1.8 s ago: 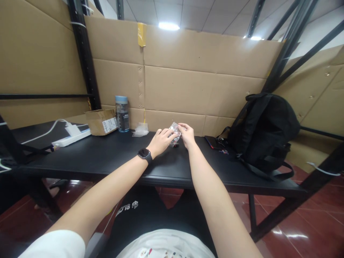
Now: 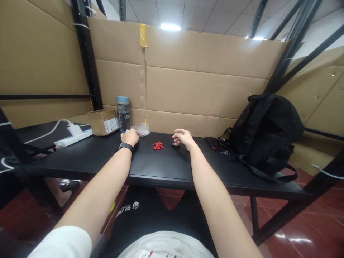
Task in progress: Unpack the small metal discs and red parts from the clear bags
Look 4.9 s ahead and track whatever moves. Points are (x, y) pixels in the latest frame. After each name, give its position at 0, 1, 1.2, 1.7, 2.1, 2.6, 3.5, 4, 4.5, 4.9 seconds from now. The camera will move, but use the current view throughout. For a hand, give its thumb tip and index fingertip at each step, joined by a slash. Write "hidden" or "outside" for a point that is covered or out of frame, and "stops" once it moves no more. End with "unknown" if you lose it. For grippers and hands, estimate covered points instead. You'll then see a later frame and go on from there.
metal disc with red details: (176, 145) (174, 145) (173, 145) (172, 140) (169, 136) stops
left hand: (138, 137)/(139, 136) (145, 140)/(145, 131) (145, 140)/(146, 134) (151, 137)/(152, 135) (164, 139)/(165, 136) (164, 140)/(164, 139) stops
right hand: (174, 135)/(174, 132) (174, 149)/(172, 143) (172, 149)/(172, 144) (169, 144)/(171, 140) (163, 140)/(165, 134) (164, 141)/(164, 136) (165, 142)/(164, 136) (166, 143)/(165, 135) stops

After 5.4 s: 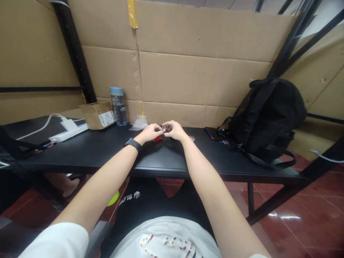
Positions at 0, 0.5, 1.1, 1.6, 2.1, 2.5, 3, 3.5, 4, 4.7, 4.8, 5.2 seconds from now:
metal disc with red details: (167, 128) (166, 129) (166, 129) (166, 129) (166, 129) (166, 129) (170, 129) (188, 135) (190, 139) (190, 139) (191, 141) hidden
left hand: (164, 132)/(162, 133) (163, 132)/(161, 133) (163, 132)/(161, 134) (162, 132)/(161, 135) (159, 129)/(161, 134) (161, 130)/(161, 133) (161, 131)/(161, 133) (157, 136)/(156, 136) (158, 135)/(156, 136) (159, 135)/(158, 136) stops
right hand: (165, 134)/(162, 126) (165, 135)/(161, 127) (164, 135)/(161, 128) (163, 136)/(160, 128) (164, 136)/(162, 128) (164, 135)/(162, 127) (168, 135)/(166, 127) (184, 137)/(187, 134) (187, 140)/(188, 138) (186, 140)/(187, 137) (182, 140)/(180, 135) (171, 139)/(170, 138)

